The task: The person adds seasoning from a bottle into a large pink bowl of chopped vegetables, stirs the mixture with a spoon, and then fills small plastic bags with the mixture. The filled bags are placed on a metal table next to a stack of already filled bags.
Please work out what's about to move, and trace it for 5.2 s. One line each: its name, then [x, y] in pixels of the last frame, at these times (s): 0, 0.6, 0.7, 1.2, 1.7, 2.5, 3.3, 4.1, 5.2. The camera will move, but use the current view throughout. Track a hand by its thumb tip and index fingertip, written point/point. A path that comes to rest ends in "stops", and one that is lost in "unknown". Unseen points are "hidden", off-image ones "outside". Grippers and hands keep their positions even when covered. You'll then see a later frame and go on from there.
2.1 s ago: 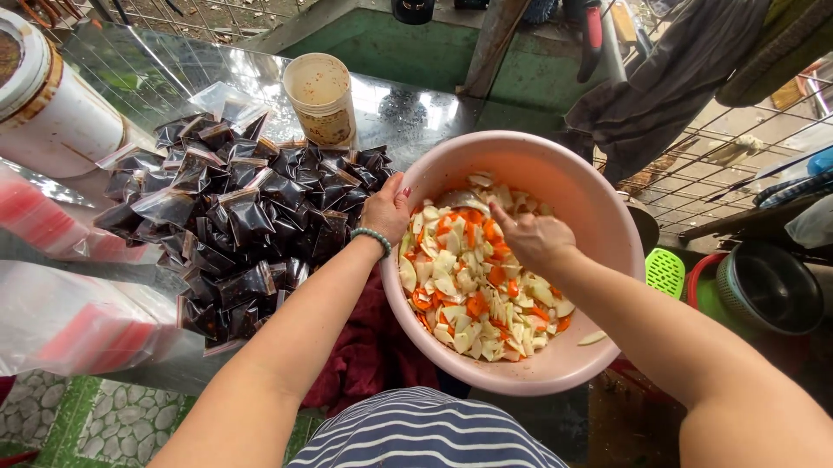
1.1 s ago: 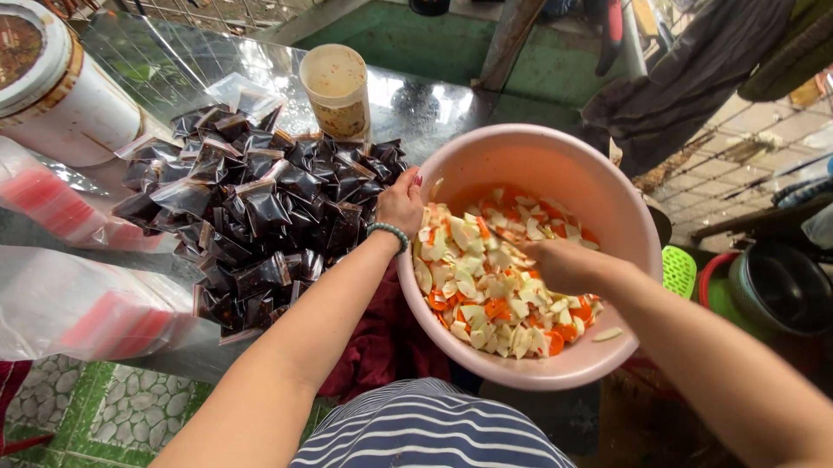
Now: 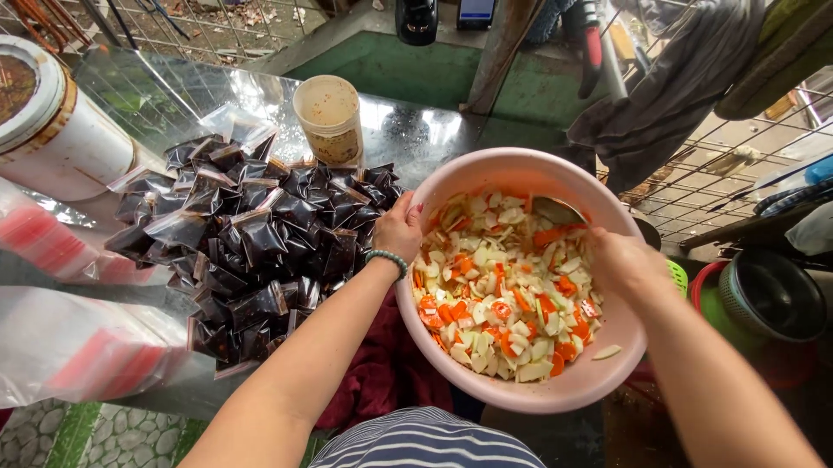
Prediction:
metal spoon: [568, 217] [530, 310] [527, 344] [517, 257] [523, 243] [484, 289] [497, 297] [547, 234] [603, 288]
left hand: [414, 207]/[410, 190] [415, 209]/[411, 191] [416, 209]/[412, 191] [419, 207]/[413, 191] [422, 218]/[428, 174] [416, 222]/[430, 182] [415, 209]/[410, 189] [412, 218]/[406, 188] [412, 212]/[403, 193]
right hand: [591, 258]/[581, 236] [619, 378]/[577, 328] [609, 404]/[566, 351] [560, 302]/[535, 263] [544, 259]/[522, 239] [528, 341]/[500, 300] [543, 315]/[545, 307] [606, 290]/[573, 257] [626, 312]/[620, 299]

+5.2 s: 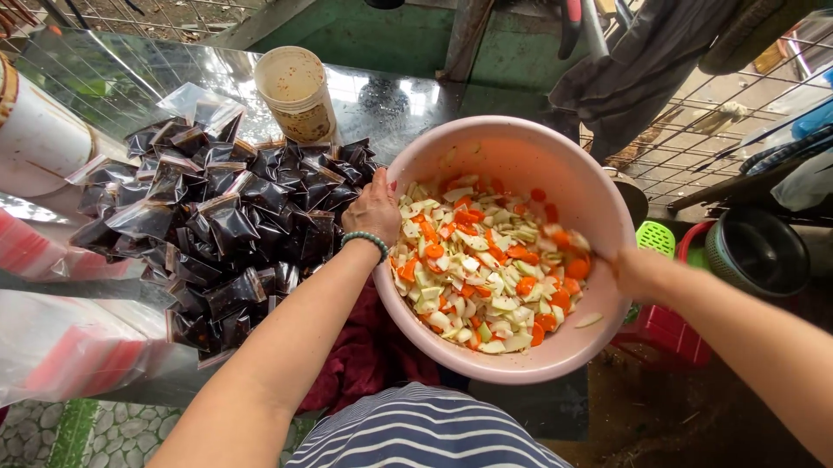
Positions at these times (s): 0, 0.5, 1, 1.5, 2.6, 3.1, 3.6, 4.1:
metal spoon: [588, 252] [521, 277] [585, 263] [482, 289] [531, 272] [515, 268] [573, 255] [554, 266]
left hand: [389, 187]/[379, 168] [388, 188]/[380, 169] [388, 189]/[380, 171] [387, 187]/[380, 171] [385, 187]/[379, 173] [389, 186]/[381, 174] [448, 205]/[447, 205] [496, 240]/[477, 228]
right hand: [612, 276]/[606, 262] [538, 290]/[528, 280] [613, 288]/[607, 284] [492, 305]/[502, 313] [601, 346]/[567, 297] [562, 302]/[528, 271] [619, 290]/[608, 278] [590, 320]/[579, 304]

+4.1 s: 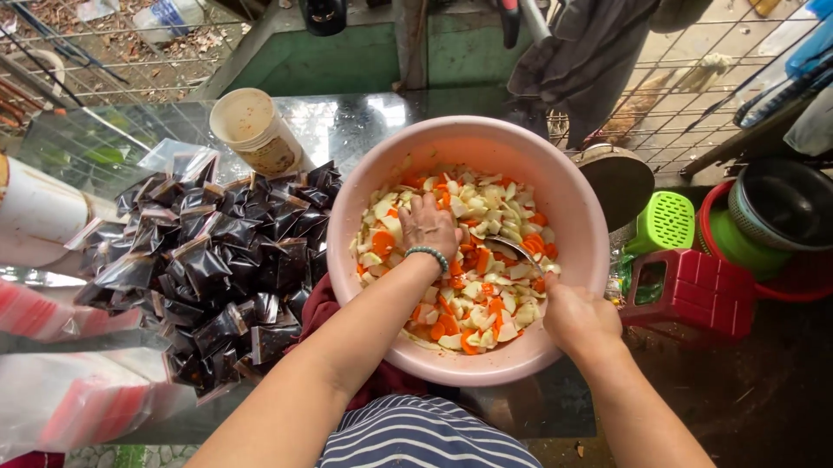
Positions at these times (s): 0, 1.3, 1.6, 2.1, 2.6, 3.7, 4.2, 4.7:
metal spoon: [521, 251] [450, 212] [477, 233] [426, 207] [462, 282] [463, 316] [473, 175] [448, 239]
left hand: [462, 233]/[443, 224] [362, 210]/[343, 192] [354, 212]/[344, 195] stops
right hand: [561, 300]/[551, 286] [508, 254]/[483, 227] [543, 274]/[503, 238] [440, 215]/[441, 214] [523, 290]/[481, 279] [514, 299]/[479, 295] [490, 201]/[488, 198] [464, 253]/[463, 256]

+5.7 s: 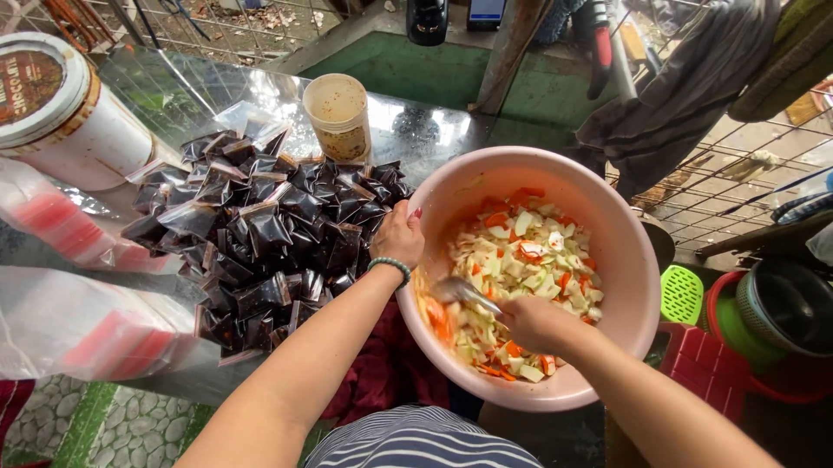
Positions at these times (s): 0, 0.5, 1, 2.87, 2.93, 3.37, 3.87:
metal spoon: [474, 296] [561, 314] [569, 272] [699, 250] [736, 272] hidden hidden
right hand: [505, 306]/[500, 312] [591, 339]/[585, 330] [585, 317]/[572, 276] outside outside unknown

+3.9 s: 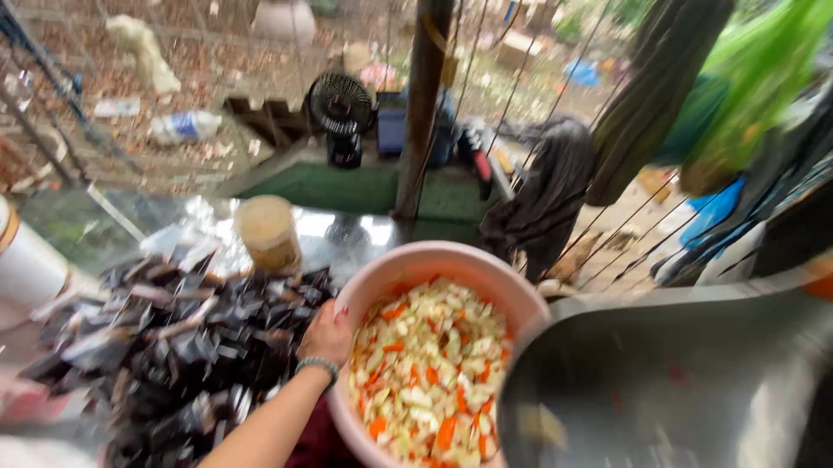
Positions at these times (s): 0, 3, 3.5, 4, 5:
small clear zip bag: hidden hidden hidden outside [294, 395]
left hand: [340, 313]/[335, 302] outside outside outside [326, 413]/[323, 401]

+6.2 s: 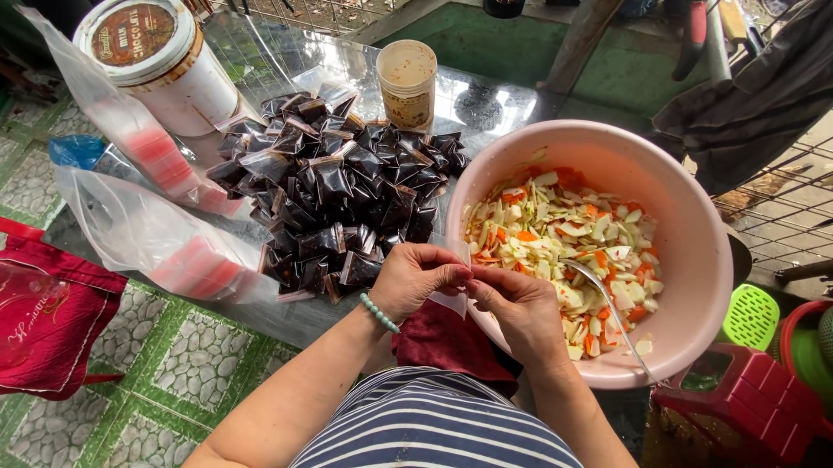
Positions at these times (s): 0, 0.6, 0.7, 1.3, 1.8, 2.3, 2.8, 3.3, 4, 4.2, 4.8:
metal spoon: [612, 307] [612, 307] [612, 307] [612, 307] [602, 302] [593, 297] [654, 214] [713, 269] [614, 257] [614, 252] [668, 255]
small clear zip bag: [450, 270] [428, 248] [426, 242] [474, 271] [517, 267] [517, 244] [517, 238] [546, 234] [525, 231] [508, 244] [523, 258]
left hand: [462, 269]/[465, 268] [459, 271]/[457, 269] [460, 269]/[458, 270] [468, 266]/[460, 270] [507, 289]/[510, 273] [512, 250]/[511, 243] [508, 247]/[507, 246] [533, 244]/[532, 242] [521, 242]/[521, 232] [507, 251]/[507, 240] [527, 252]/[521, 244]
right hand: [473, 287]/[469, 270] [468, 274]/[469, 258] [469, 271]/[470, 257] [488, 271]/[489, 251] [543, 266]/[541, 254] [593, 345]/[574, 315] [664, 219]/[661, 213] [734, 250]/[712, 256] [625, 260]/[622, 253] [633, 253]/[628, 249] [673, 241]/[660, 242]

